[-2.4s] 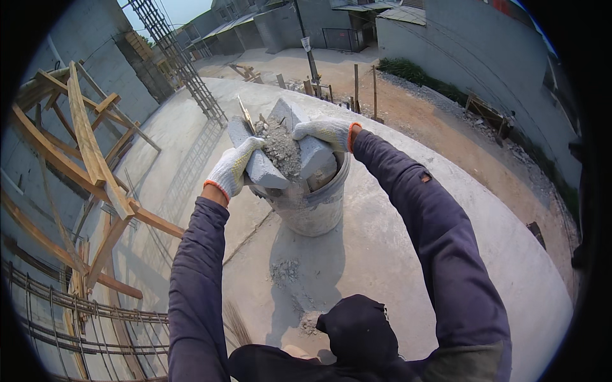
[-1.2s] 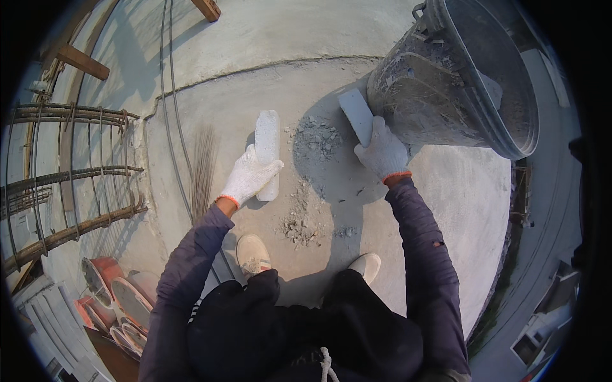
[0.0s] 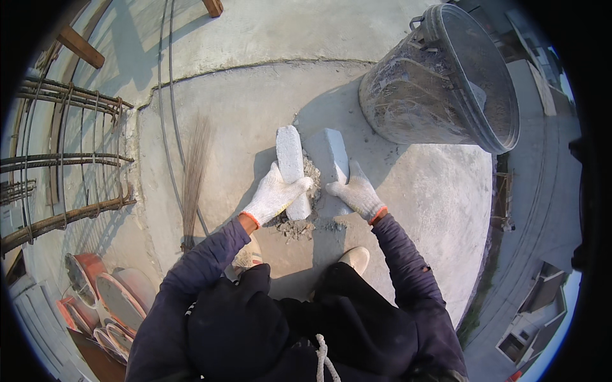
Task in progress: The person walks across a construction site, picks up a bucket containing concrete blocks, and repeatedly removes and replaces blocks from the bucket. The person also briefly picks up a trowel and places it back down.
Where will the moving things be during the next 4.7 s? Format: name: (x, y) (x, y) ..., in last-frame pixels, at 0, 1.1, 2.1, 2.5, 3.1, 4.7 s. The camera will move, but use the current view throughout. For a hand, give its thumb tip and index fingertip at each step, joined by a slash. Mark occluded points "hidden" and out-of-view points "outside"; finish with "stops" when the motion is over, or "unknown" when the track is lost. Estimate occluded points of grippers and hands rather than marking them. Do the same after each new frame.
long pale grey concrete block: (293, 170) (490, 21) (256, 213) (277, 176) (244, 179) (262, 129)
chunky grey concrete block: (330, 168) (519, 55) (316, 270) (310, 206) (363, 233) (409, 166)
left hand: (306, 183)/(290, 167) (524, 42)/(489, 31) (262, 228)/(247, 216) (286, 193)/(268, 181) (252, 190)/(240, 178) (261, 150)/(249, 135)
right hand: (327, 185)/(347, 171) (523, 66)/(519, 48) (341, 272)/(332, 258) (336, 205)/(320, 190) (383, 221)/(367, 211) (399, 190)/(420, 179)

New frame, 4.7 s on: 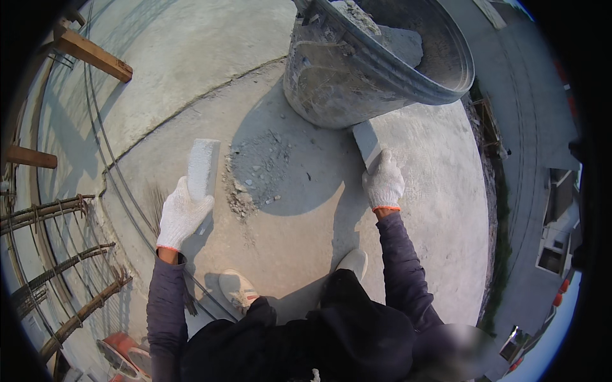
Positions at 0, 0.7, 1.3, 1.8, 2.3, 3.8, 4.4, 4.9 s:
long pale grey concrete block: (202, 177) (215, 185) (221, 197) (226, 204) (194, 173) (213, 213) (211, 213) (233, 241)
chunky grey concrete block: (368, 145) (292, 140) (260, 176) (268, 183) (272, 144) (286, 116) (222, 122) (262, 203)
left hand: (209, 197)/(194, 186) (228, 193)/(209, 192) (231, 202)/(230, 192) (239, 206)/(232, 199) (218, 175)/(212, 173) (225, 220)/(214, 215) (223, 217)/(214, 217) (242, 250)/(232, 240)
right hand: (367, 174)/(385, 154) (298, 167)/(311, 149) (255, 199)/(279, 174) (268, 203)/(284, 184) (272, 174)/(291, 139) (295, 139)/(304, 120) (246, 132)/(236, 112) (291, 210)/(277, 187)

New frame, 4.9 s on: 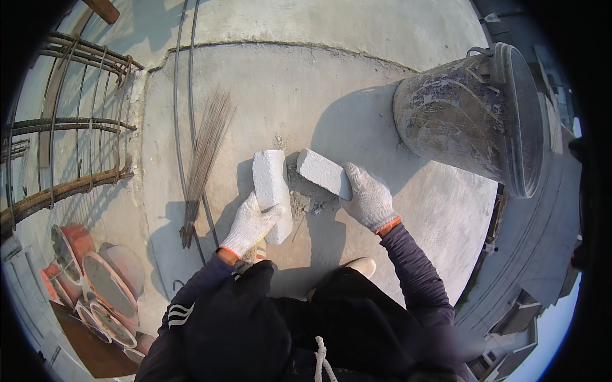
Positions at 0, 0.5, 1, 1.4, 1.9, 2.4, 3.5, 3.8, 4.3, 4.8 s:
long pale grey concrete block: (273, 193) (265, 153) (280, 171) (277, 173) (280, 173) (335, 136) (247, 207) (251, 234) (287, 201) (247, 204)
chunky grey concrete block: (324, 174) (335, 179) (349, 194) (320, 176) (326, 168) (397, 143) (359, 141) (297, 104) (294, 165) (381, 161)
left hand: (279, 207)/(270, 192) (271, 171)/(256, 156) (287, 191)/(273, 173) (281, 196)/(280, 186) (289, 189)/(289, 188) (359, 164)/(342, 154) (257, 219)/(259, 215) (264, 245)/(263, 237) (312, 215)/(298, 206) (259, 219)/(247, 207)
right hand: (346, 196)/(348, 169) (336, 206)/(355, 184) (324, 211)/(359, 207) (300, 198)/(330, 188) (320, 187)/(340, 173) (391, 165)/(406, 145) (369, 174)/(382, 147) (318, 127)/(320, 105) (308, 192)/(315, 164) (375, 185)/(396, 172)

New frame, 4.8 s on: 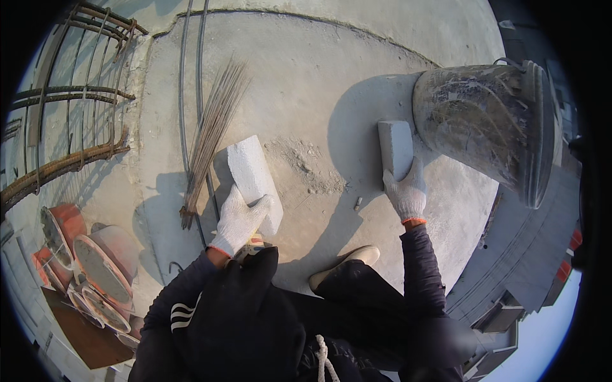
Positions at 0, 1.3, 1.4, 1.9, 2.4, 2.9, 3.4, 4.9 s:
long pale grey concrete block: (254, 183) (279, 145) (287, 148) (275, 140) (300, 151) (294, 164) (302, 161) (266, 188)
chunky grey concrete block: (396, 150) (369, 198) (372, 198) (370, 184) (353, 178) (337, 171) (346, 169) (365, 192)
left hand: (267, 200)/(253, 186) (287, 167)/(261, 148) (291, 169)/(267, 148) (279, 165)/(259, 149) (299, 175)/(277, 152) (297, 184)/(296, 163) (314, 180)/(304, 166) (264, 205)/(262, 194)
right hand: (388, 173)/(409, 162) (357, 213)/(381, 194) (361, 211)/(389, 196) (348, 199)/(374, 199) (322, 194)/(357, 192) (324, 191)/(346, 177) (346, 190)/(357, 173) (369, 215)/(382, 196)

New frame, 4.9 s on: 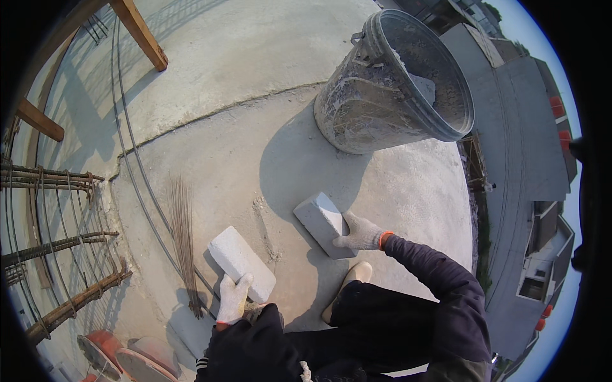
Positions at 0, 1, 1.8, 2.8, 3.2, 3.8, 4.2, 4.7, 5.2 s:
long pale grey concrete block: (242, 263) (261, 262) (261, 262) (261, 262) (261, 262) (251, 300) (253, 320) (223, 311) (238, 292)
chunky grey concrete block: (324, 224) (384, 200) (370, 159) (277, 157) (232, 159) (263, 230) (267, 224) (276, 303) (263, 240)
large cement-stained grey bucket: (392, 88) (392, 88) (409, 118) (403, 102) (396, 102) stops
left hand: (248, 276)/(244, 268) (312, 155)/(333, 96) (437, 114)/(440, 98) (438, 130)/(445, 127) (235, 270)/(208, 268) (252, 306)/(242, 309) (259, 324)/(244, 330) (229, 315)/(212, 319) (241, 294)/(232, 300)
right hand: (336, 241)/(342, 218) (373, 219)/(387, 209) (358, 182)/(371, 171) (284, 201)/(277, 189) (249, 164)/(242, 151) (279, 220)/(270, 211) (287, 215)/(278, 206) (294, 302)/(287, 284) (280, 246)/(279, 221)

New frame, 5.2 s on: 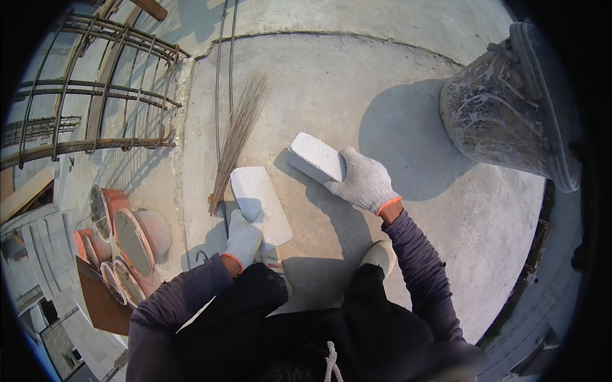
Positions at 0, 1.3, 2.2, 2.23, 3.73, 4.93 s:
long pale grey concrete block: (261, 205) (310, 176) (522, 64) hidden (363, 241) (340, 242)
chunky grey concrete block: (317, 160) (327, 147) hidden hidden (430, 271) hidden
left hand: (266, 214)/(254, 216) (327, 182)/(318, 174) (532, 104)/(498, 68) (555, 98)/(520, 64) (366, 257)/(362, 242) (221, 291)/(231, 286)
right hand: (332, 184)/(344, 160) (336, 181)/(354, 158) (537, 120)/(551, 91) unknown

